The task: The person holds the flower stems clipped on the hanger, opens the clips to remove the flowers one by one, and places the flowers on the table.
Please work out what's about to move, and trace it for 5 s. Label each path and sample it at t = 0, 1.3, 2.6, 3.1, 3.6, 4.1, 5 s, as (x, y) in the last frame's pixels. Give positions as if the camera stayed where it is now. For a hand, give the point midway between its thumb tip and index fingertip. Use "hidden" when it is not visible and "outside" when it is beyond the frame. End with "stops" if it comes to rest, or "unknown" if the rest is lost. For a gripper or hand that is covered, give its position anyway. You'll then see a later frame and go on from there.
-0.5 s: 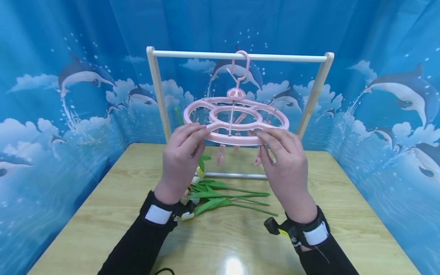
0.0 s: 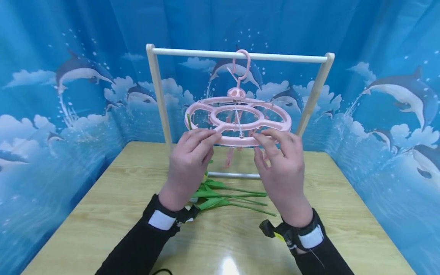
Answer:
pale yellow tulip: hidden (212, 169) (220, 170) (222, 172) (228, 176) (225, 175) (226, 171)
left hand: (217, 138) (218, 140) (220, 140) (224, 141) (228, 144) (229, 147) (220, 149)
right hand: (254, 140) (253, 141) (256, 141) (247, 146) (248, 146) (244, 146) (244, 146)

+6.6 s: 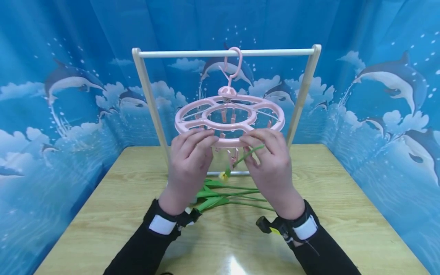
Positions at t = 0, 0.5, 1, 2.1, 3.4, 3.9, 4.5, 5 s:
pale yellow tulip: (238, 162) (242, 162) (240, 161) (242, 164) (243, 163) (240, 159) (235, 168) (229, 162)
left hand: (213, 141) (208, 139) (212, 142) (221, 145) (244, 165) (239, 167) (235, 172) (228, 166)
right hand: (243, 142) (252, 136) (247, 142) (246, 143) (246, 142) (254, 136) (273, 139) (244, 145)

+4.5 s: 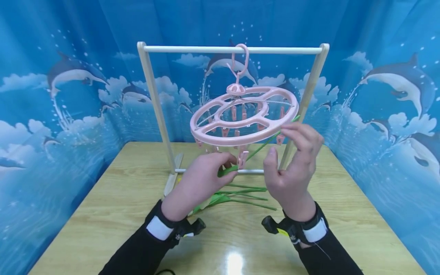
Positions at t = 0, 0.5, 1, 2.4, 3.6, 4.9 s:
pale yellow tulip: (238, 166) (231, 159) (229, 155) (228, 155) (229, 157) (229, 163)
left hand: (237, 171) (230, 164) (228, 156) (225, 156) (222, 159) (220, 165)
right hand: (278, 138) (248, 143) (242, 146) (247, 143) (251, 157) (247, 162)

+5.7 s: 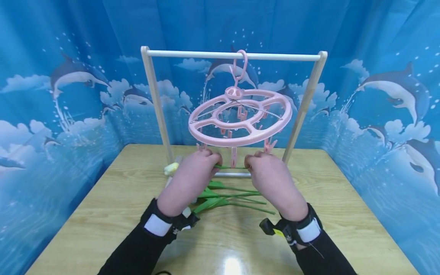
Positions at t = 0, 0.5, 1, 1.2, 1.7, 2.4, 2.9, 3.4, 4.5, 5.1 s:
pale yellow tulip: (230, 168) (230, 168) (230, 169) (230, 169) (230, 170) (229, 172) (228, 173) (228, 176) (227, 179) (227, 181)
left hand: (220, 169) (220, 169) (220, 169) (220, 169) (220, 170) (218, 172) (216, 172) (216, 174) (215, 178) (216, 178)
right hand: (247, 167) (247, 168) (246, 168) (246, 169) (245, 170) (244, 171) (244, 174) (241, 177) (240, 183) (238, 183)

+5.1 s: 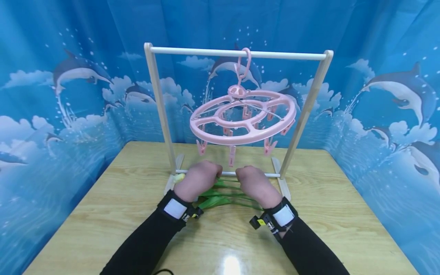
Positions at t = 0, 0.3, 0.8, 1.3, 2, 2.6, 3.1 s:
right hand: (240, 183) (239, 184) (238, 183) (238, 184) (240, 186) (233, 177) (236, 186)

